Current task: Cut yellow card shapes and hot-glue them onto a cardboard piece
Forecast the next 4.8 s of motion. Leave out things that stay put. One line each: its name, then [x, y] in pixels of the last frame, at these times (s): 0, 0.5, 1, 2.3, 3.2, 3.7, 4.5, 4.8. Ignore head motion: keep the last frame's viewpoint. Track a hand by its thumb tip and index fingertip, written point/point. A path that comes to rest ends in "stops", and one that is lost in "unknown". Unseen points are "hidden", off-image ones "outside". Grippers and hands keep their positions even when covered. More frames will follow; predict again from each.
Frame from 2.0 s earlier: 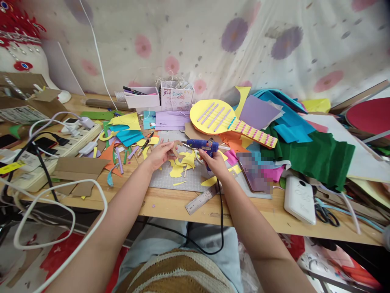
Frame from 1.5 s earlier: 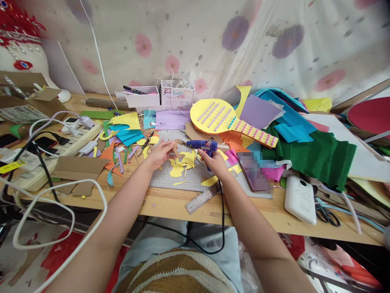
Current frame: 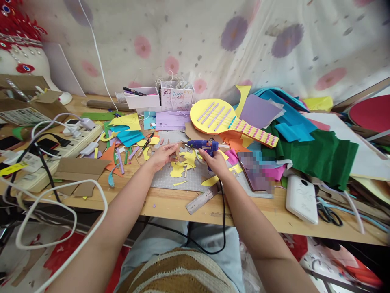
blue hot glue gun: [204, 146] [203, 146] [201, 148] stops
C-shaped brown cardboard piece: [177, 150] [178, 151] [178, 150] [176, 149] [172, 146] stops
left hand: [179, 146]/[182, 145] [180, 146]/[183, 147] [180, 146]/[182, 144] [177, 144]/[182, 143] [172, 139]/[174, 141] stops
right hand: [200, 149]/[202, 158] [199, 151]/[202, 160] [197, 152]/[202, 162] [197, 154]/[203, 163] stops

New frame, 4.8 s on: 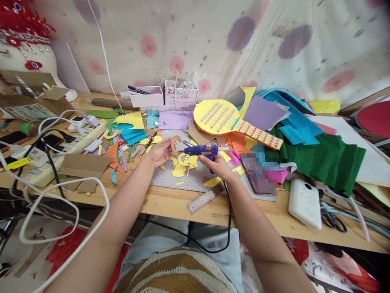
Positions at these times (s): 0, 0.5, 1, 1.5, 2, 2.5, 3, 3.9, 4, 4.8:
blue hot glue gun: [202, 151] [202, 151] [203, 149] [205, 147] [207, 146] [208, 145] [208, 145] [195, 142] stops
C-shaped brown cardboard piece: [174, 145] [176, 147] [178, 148] [179, 148] [179, 147] [178, 147] [177, 145] [164, 136] stops
left hand: [173, 138]/[176, 139] [176, 141]/[180, 139] [179, 143]/[182, 142] [179, 143]/[182, 142] [179, 144]/[183, 142] [178, 142]/[182, 139] [176, 140]/[180, 139] [161, 129]/[166, 133] stops
right hand: [199, 157]/[200, 160] [199, 156]/[198, 160] [200, 155]/[199, 157] [201, 153]/[200, 156] [202, 151]/[202, 155] [203, 150]/[203, 155] [204, 151]/[203, 155] [192, 146]/[194, 149] [191, 146]/[193, 146] [193, 164]/[196, 161]

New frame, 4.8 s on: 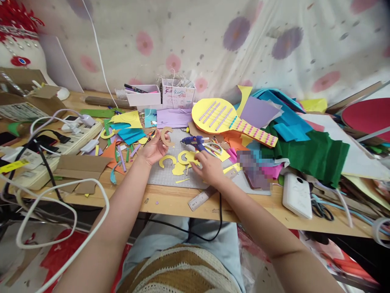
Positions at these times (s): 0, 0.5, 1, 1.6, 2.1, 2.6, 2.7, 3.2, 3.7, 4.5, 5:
C-shaped brown cardboard piece: [163, 135] [166, 138] [171, 144] [167, 144] [172, 148] [169, 144] [175, 147] hidden hidden hidden hidden
C-shaped yellow card cutout: [182, 155] [185, 153] [200, 146] [183, 147] [187, 150] [188, 154] [185, 155] [180, 153] [181, 152] [180, 158] [184, 153]
left hand: [160, 129]/[165, 131] [165, 132]/[169, 136] [170, 136]/[175, 140] [166, 134]/[172, 139] [173, 140]/[179, 143] [169, 137]/[173, 141] [175, 143]/[178, 143] [181, 149]/[183, 149] [180, 149]/[185, 149] [182, 151]/[185, 154] [188, 149]/[185, 155]
right hand: [192, 162]/[195, 160] [192, 155]/[190, 155] [203, 148]/[202, 147] [186, 159]/[179, 159] [191, 148]/[193, 149] [198, 149]/[198, 150] [197, 150]/[196, 150] [194, 149]/[193, 151] [193, 148]/[195, 153] [191, 152]/[190, 154] [190, 152]/[194, 156]

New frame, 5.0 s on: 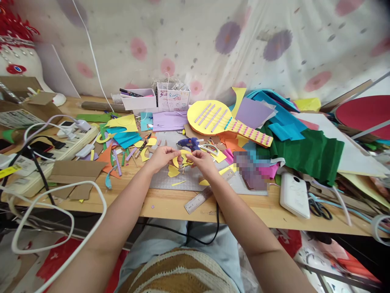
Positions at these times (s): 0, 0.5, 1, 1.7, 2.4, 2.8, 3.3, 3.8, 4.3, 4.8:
C-shaped yellow card cutout: [179, 155] [178, 156] [177, 154] [181, 152] [183, 152] [182, 145] [183, 146] [182, 146] [187, 151] hidden

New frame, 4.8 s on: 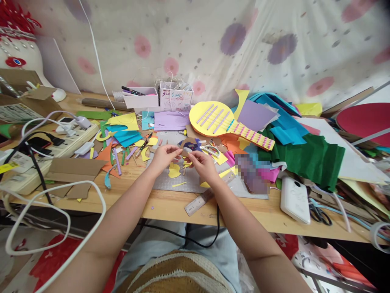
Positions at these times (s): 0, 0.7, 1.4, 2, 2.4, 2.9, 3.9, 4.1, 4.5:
C-shaped brown cardboard piece: [186, 142] [188, 149] [186, 152] [187, 151] [191, 149] [188, 151] [192, 152] [194, 151] [186, 158]
C-shaped yellow card cutout: hidden hidden [185, 156] [187, 154] [189, 151] [187, 155] [192, 151] [194, 149] [186, 156]
C-shaped yellow card cutout: hidden hidden hidden hidden hidden hidden [178, 152] [169, 145] [171, 153]
left hand: [184, 150]/[181, 150] [187, 155]/[190, 154] [183, 148]/[183, 153] [184, 149]/[184, 152] [182, 147]/[183, 151] [185, 149]/[186, 152] [176, 140]/[178, 146] [163, 135]/[167, 140] [170, 139]/[170, 146]
right hand: [188, 155]/[186, 159] [189, 154]/[188, 160] [190, 154]/[190, 159] [192, 153]/[194, 156] [194, 152]/[195, 155] [192, 153]/[193, 158] [196, 151]/[200, 157] [200, 151]/[203, 157] [184, 162]/[190, 167]

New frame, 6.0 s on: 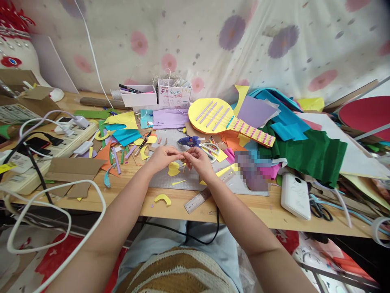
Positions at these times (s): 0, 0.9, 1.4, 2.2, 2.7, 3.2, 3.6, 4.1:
left hand: [183, 156]/[184, 158] [181, 156]/[183, 158] [179, 152]/[180, 153] [180, 150]/[176, 149] [185, 151]/[181, 153] [183, 150]/[183, 149] [183, 150]/[183, 152] [184, 151]/[183, 152]
right hand: [183, 152]/[187, 156] [183, 157]/[187, 155] [186, 157]/[188, 153] [183, 161]/[185, 161] [183, 159]/[187, 162] [184, 158]/[188, 162] [183, 158]/[188, 163] [186, 152]/[190, 158]

